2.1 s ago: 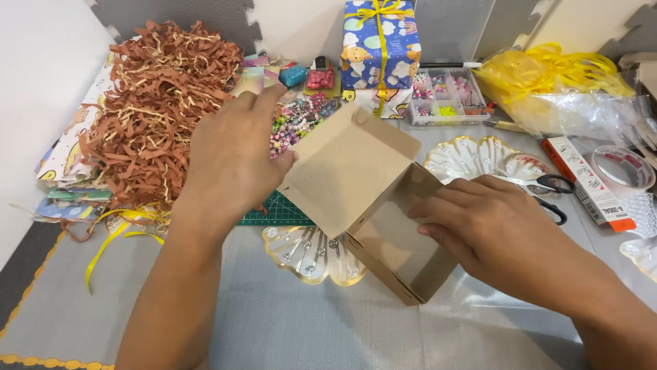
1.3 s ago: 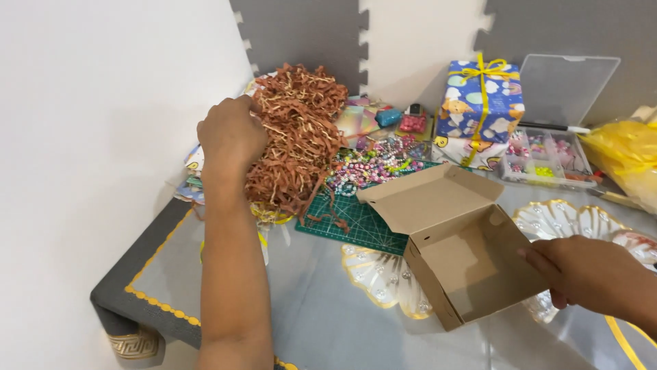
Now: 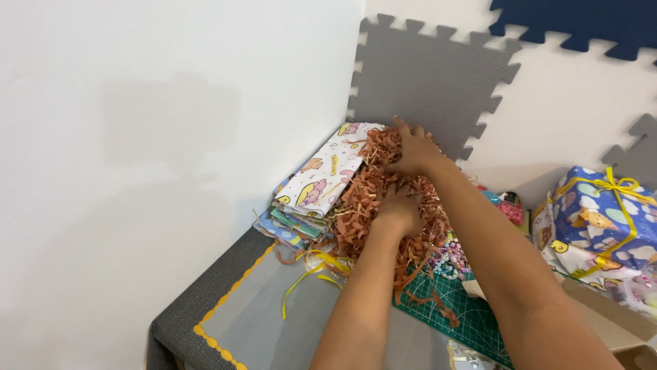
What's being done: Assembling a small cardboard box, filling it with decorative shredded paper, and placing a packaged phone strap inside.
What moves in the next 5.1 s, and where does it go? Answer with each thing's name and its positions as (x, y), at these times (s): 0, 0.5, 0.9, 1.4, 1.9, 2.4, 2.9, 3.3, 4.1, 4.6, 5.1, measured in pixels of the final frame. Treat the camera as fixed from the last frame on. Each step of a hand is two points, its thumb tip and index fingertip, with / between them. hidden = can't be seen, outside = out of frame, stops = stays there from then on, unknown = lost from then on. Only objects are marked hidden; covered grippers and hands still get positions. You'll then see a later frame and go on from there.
handful of brown shredded paper: (395, 149) (416, 122) (457, 65) (509, 134) (582, 230) outside outside outside outside outside outside
left hand: (419, 224)/(419, 195) (417, 220)/(418, 195) (412, 219)/(425, 192) (413, 217)/(412, 197) (420, 208)/(422, 190) (422, 275)/(424, 264) (459, 297)/(476, 283) outside outside outside outside
right hand: (381, 167)/(401, 122) (430, 111)/(432, 100) (483, 61)/(488, 59) unknown

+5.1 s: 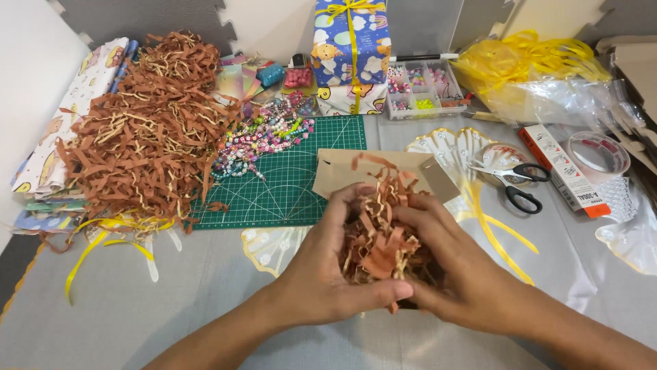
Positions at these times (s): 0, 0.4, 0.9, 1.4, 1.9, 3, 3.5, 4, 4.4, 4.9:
handful of brown shredded paper: (385, 236) (386, 208) (393, 240) (396, 250) (381, 242) (373, 240) (364, 235) (394, 205) (384, 192) (382, 185)
left hand: (400, 278)/(378, 192) (317, 204)/(332, 186) (366, 259)/(375, 235) (382, 269)/(393, 221) (364, 281)/(361, 291) (331, 192)/(329, 175) (367, 242)/(366, 198) (360, 213)/(368, 194) (369, 196)/(371, 175) (309, 166)/(301, 161)
right hand: (400, 285)/(393, 214) (472, 195)/(455, 186) (419, 255)/(421, 216) (454, 257)/(445, 214) (459, 236)/(465, 243) (365, 206)/(362, 168) (387, 242)/(370, 228) (446, 191)/(455, 177) (392, 242)/(399, 174) (450, 210)/(428, 183)

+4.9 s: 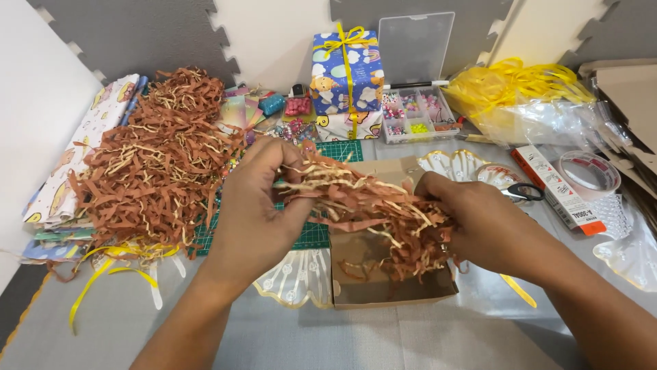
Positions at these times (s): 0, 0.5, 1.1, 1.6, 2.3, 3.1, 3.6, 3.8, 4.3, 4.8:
handful of brown shredded paper: (380, 211) (396, 245) (397, 245) (388, 252) (390, 235) (370, 231) (399, 216) (392, 224) (384, 252) (381, 229)
left hand: (309, 194)/(301, 191) (326, 208)/(330, 198) (348, 244)/(364, 239) (333, 208)/(332, 205) (349, 240)/(359, 211) (357, 223)/(345, 199) (360, 248)/(358, 228) (377, 291)/(370, 240) (373, 258)/(370, 222) (318, 229)/(324, 221)
right hand: (448, 232)/(425, 207) (458, 242)/(416, 222) (437, 244)/(413, 213) (445, 251)/(412, 229) (437, 237)/(425, 208) (401, 247)/(391, 209) (431, 215)/(428, 185) (412, 219)/(402, 189) (418, 221)/(400, 207) (454, 190)/(440, 172)

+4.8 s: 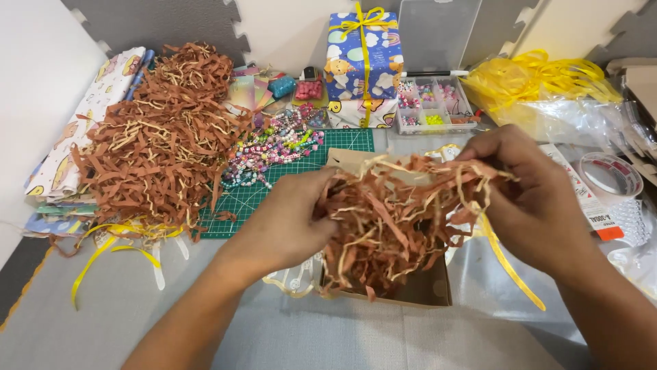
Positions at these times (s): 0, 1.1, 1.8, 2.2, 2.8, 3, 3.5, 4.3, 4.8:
handful of brown shredded paper: (395, 221) (386, 255) (394, 228) (377, 214) (394, 224) (386, 228) (390, 228) (393, 249) (384, 251)
left hand: (328, 218)/(335, 209) (302, 217)/(295, 187) (367, 215)/(375, 206) (356, 198)/(358, 167) (351, 218)/(387, 205) (327, 220)/(361, 222) (320, 247)/(348, 263) (371, 258)/(360, 266) (376, 228)/(381, 200)
right hand: (474, 185)/(461, 165) (443, 270)/(398, 266) (423, 230)/(400, 191) (429, 276)/(405, 260) (442, 202)/(430, 198) (413, 215)/(397, 201) (456, 235)/(435, 231) (419, 251)/(391, 235) (414, 245)/(396, 240)

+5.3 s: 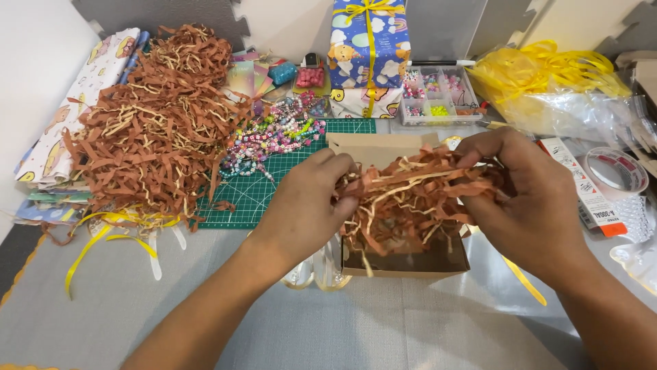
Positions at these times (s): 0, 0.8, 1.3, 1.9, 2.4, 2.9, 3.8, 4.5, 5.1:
handful of brown shredded paper: (411, 197) (408, 214) (424, 195) (431, 179) (398, 191) (443, 176) (396, 201) (396, 221) (380, 218)
left hand: (348, 196)/(347, 190) (392, 203)/(388, 180) (392, 205)/(382, 160) (351, 191)/(358, 174) (359, 190)/(377, 159) (386, 208)/(376, 187) (376, 197)/(379, 185) (339, 203)/(360, 192) (322, 173)/(334, 167)
right hand: (473, 190)/(467, 168) (428, 236)/(411, 191) (464, 192)/(463, 169) (483, 149)/(499, 143) (428, 210)/(424, 155) (456, 170)/(467, 139) (439, 204)/(436, 173) (413, 306)/(409, 311) (392, 224)/(389, 195)

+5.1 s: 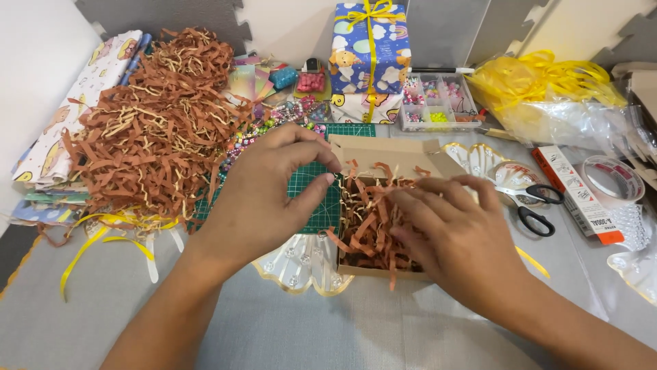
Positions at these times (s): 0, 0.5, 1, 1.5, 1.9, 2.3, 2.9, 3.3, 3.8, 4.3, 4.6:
handful of brown shredded paper: (382, 224) (374, 233) (388, 247) (407, 197) (396, 204) (387, 192) (384, 188) (423, 192) (391, 233) (377, 240) (377, 240)
left hand: (326, 178)/(338, 172) (349, 181)/(356, 180) (370, 260)/(378, 212) (379, 221)/(387, 154) (360, 206)/(365, 180) (316, 189)/(336, 176) (331, 161)/(344, 140) (368, 215)/(379, 190) (378, 246)/(393, 201) (327, 231)/(339, 206) (313, 218)/(316, 183)
right hand: (395, 230)/(391, 201) (383, 255)/(400, 239) (408, 270)/(401, 237) (423, 211)/(437, 194) (428, 212)/(448, 205) (457, 208)/(470, 203) (440, 204)/(449, 205) (461, 202)/(470, 170) (416, 235)/(406, 212) (413, 176)/(405, 167) (373, 157)/(362, 149)

